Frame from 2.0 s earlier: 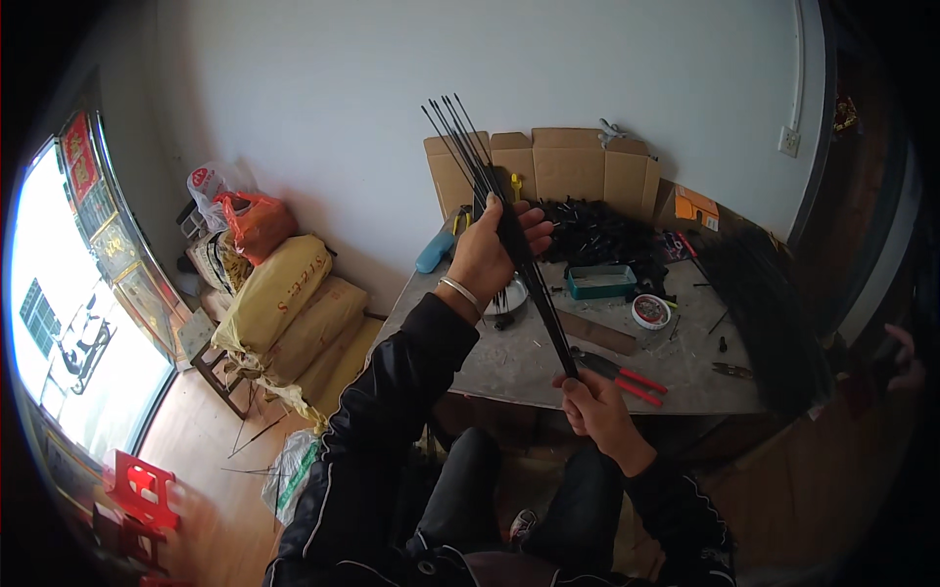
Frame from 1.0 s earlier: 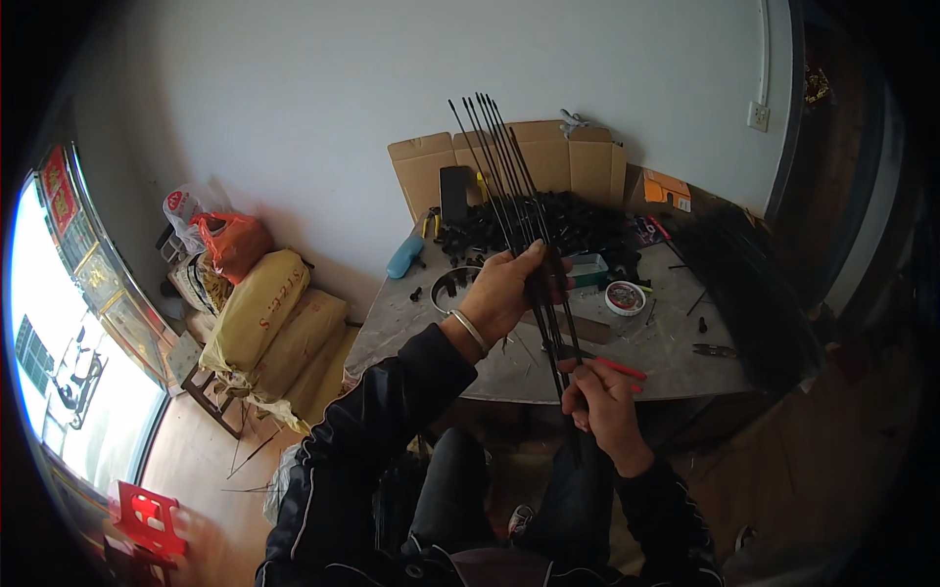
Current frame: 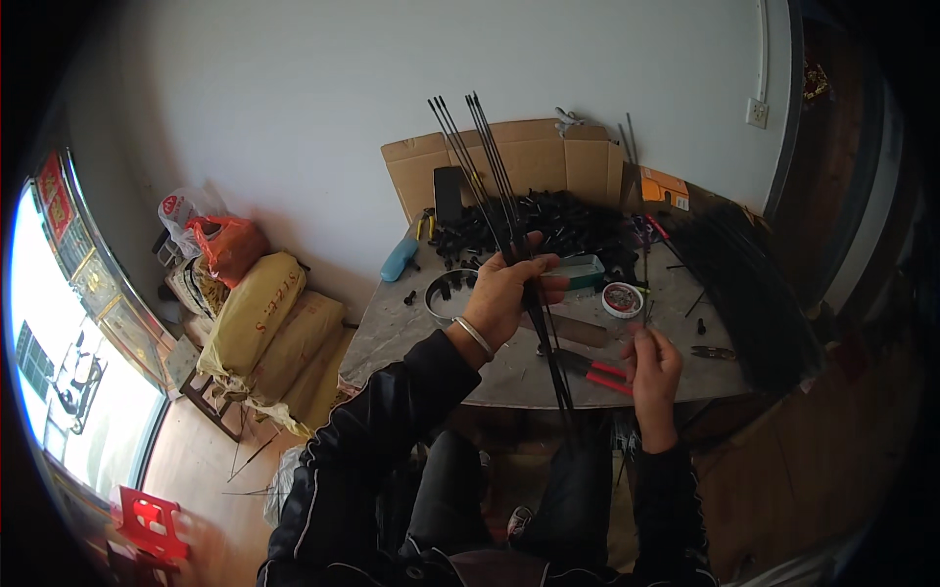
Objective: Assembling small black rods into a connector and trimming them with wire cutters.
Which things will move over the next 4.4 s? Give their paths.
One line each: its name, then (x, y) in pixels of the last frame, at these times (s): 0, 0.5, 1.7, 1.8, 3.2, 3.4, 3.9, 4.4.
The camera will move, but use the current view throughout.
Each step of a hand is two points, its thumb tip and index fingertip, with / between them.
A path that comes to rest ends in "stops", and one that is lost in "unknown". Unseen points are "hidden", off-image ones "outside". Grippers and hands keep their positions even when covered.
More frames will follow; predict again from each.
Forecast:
bundle of thin black rods: (526, 279) (507, 270) (482, 304) (484, 302) (528, 314) (521, 319) (525, 387) (530, 348)
single thin black rod: (646, 293) (689, 279) hidden hidden hidden hidden hidden hidden
left hand: (536, 252)/(540, 241) (520, 255)/(531, 248) (492, 316)/(515, 308) (492, 313)/(514, 305) (541, 294)/(557, 293) (530, 324)/(553, 317) (532, 410)/(541, 406) (495, 388)/(494, 374)
right hand: (642, 328)/(627, 330) (671, 298)/(680, 285) (583, 302)/(589, 296) (594, 303)/(600, 301) (593, 298)/(595, 265) (524, 324)/(519, 309) (589, 319)/(578, 285) (523, 338)/(507, 336)

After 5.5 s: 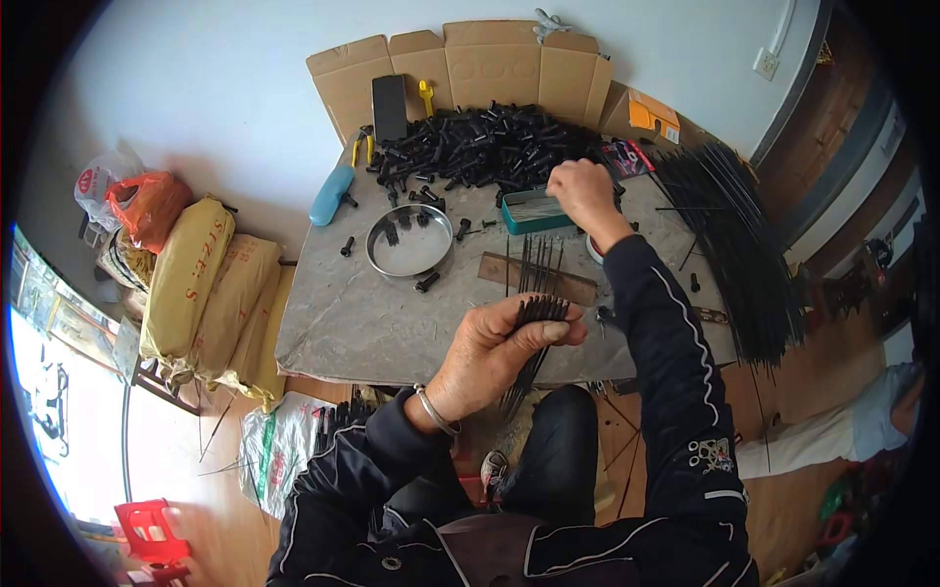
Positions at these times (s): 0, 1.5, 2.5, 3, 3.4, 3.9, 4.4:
bundle of thin black rods: (538, 323) (552, 335) (555, 341) (548, 342) (549, 350) (547, 347) (539, 358)
left hand: (558, 328)/(573, 311) (573, 333)/(595, 317) (572, 364)/(586, 316) (556, 371)/(565, 322) (560, 383)/(560, 326) (553, 395)/(554, 318) (547, 412)/(552, 336)
right hand: (552, 196)/(555, 193) (619, 315)/(608, 303) (587, 337)/(619, 312) (567, 339)/(604, 310) (551, 305)/(571, 299) (594, 206)/(589, 203) (546, 211)/(549, 207)

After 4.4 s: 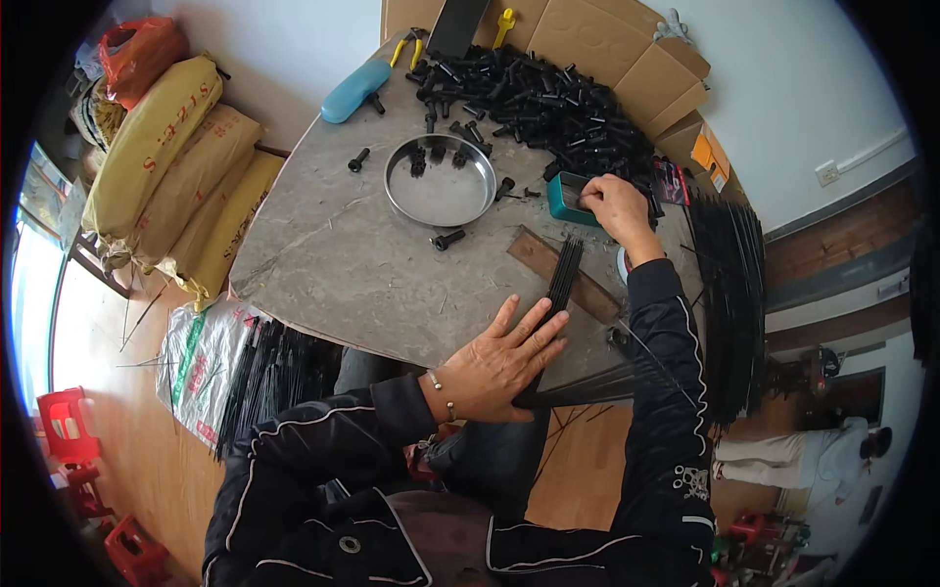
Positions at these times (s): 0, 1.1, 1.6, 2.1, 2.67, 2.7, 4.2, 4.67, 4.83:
bundle of thin black rods: (540, 360) (536, 370) (535, 372) (535, 374) (533, 379) (533, 379) (536, 383) (537, 402) (532, 399)
right hand: (586, 201)/(589, 197) (595, 265)/(593, 259) (598, 260)/(599, 255) (599, 264)/(595, 256) (598, 260)/(596, 255) (598, 260)/(596, 255) (595, 258)/(594, 255) (585, 199)/(588, 197) (601, 195)/(604, 193)

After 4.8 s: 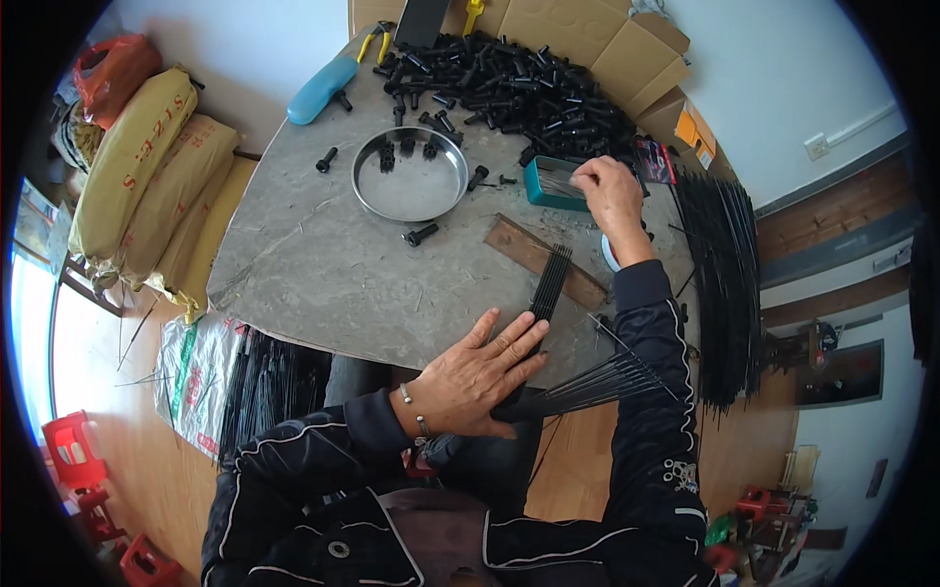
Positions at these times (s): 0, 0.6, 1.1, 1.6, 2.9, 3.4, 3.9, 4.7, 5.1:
bundle of thin black rods: (521, 393) (521, 394) (522, 395) hidden (528, 393) (513, 318) (469, 411) (483, 440) (505, 358)
thin metal wire: (561, 181) (573, 256) (567, 253) (567, 252) hidden hidden hidden hidden hidden
right hand: (584, 180)/(588, 177) (595, 261)/(591, 257) (590, 256)/(587, 252) (585, 253)/(582, 249) (582, 239)/(571, 225) (522, 314)/(513, 290) (489, 488)/(472, 480) (457, 535)/(451, 524) (425, 443)/(421, 438)

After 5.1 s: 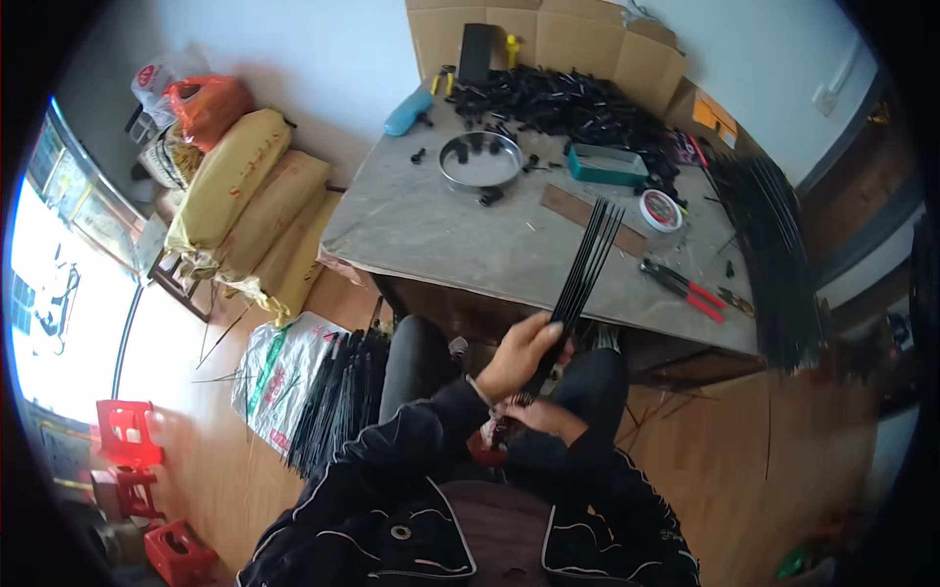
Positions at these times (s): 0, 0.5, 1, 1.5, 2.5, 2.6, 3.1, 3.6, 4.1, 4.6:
bundle of thin black rods: (567, 311) (535, 356) (560, 377) (542, 406) (541, 405) (536, 407) (537, 406) (548, 383) (562, 381) (558, 394)
left hand: (560, 326)/(568, 333) (556, 357)/(569, 354) (546, 343)/(582, 376) (565, 358)/(577, 342) (564, 352)/(578, 343) (564, 352)/(577, 345) (564, 352)/(578, 340) (513, 98)/(511, 97) (516, 86)/(508, 84) (532, 126)/(524, 120)
right hand: (497, 412)/(493, 412) (482, 452)/(476, 453) (668, 289)/(625, 258) (589, 339)/(590, 332) (602, 351)/(597, 352) (601, 351)/(596, 352) (552, 411)/(534, 387) (545, 363)/(529, 354) (557, 361)/(547, 356) (570, 359)/(560, 350)

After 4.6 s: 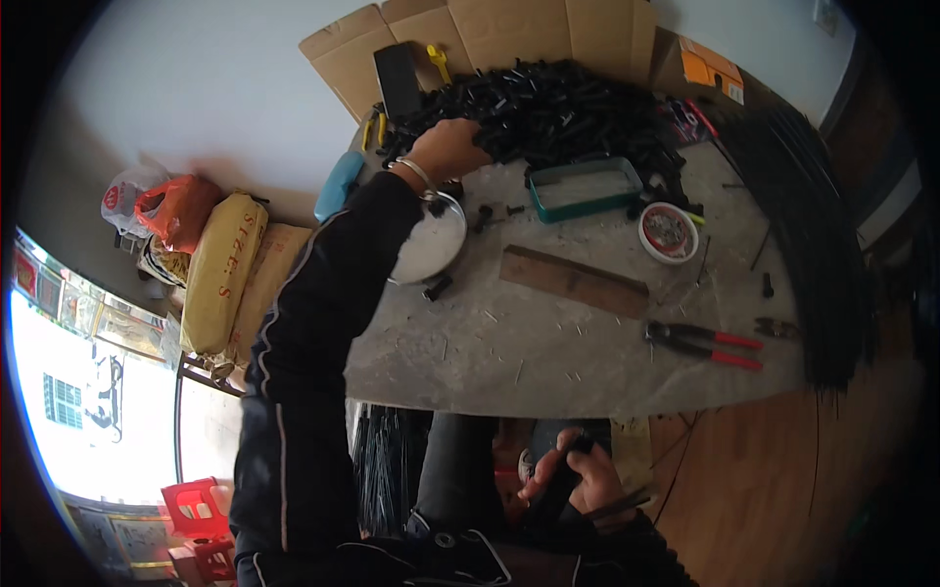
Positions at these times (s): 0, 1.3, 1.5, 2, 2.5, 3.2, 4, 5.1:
bundle of thin black rods: (552, 496) (517, 511) (519, 513) (517, 513) (520, 513) (521, 510) (517, 508) (513, 525)
thin metal wire: hidden (543, 451) (546, 450) (543, 448) (546, 448) (548, 445) (532, 442) (526, 463)
black plastic connector: (482, 138) (487, 416) (482, 415) (481, 419) (477, 412) (463, 425) (474, 446) (457, 450)
left hand: (484, 156)/(475, 150) (516, 433)/(526, 413) (515, 432)/(519, 416) (516, 436)/(515, 423) (501, 419)/(521, 410) (494, 433)/(498, 433) (505, 456)/(514, 441) (488, 465)/(502, 441)
right hand: (567, 455)/(556, 443) (524, 478)/(513, 467) (526, 477)/(517, 464) (524, 475)/(515, 459) (521, 475)/(515, 466) (517, 474)/(512, 464) (514, 474)/(505, 469) (500, 493)/(515, 453)

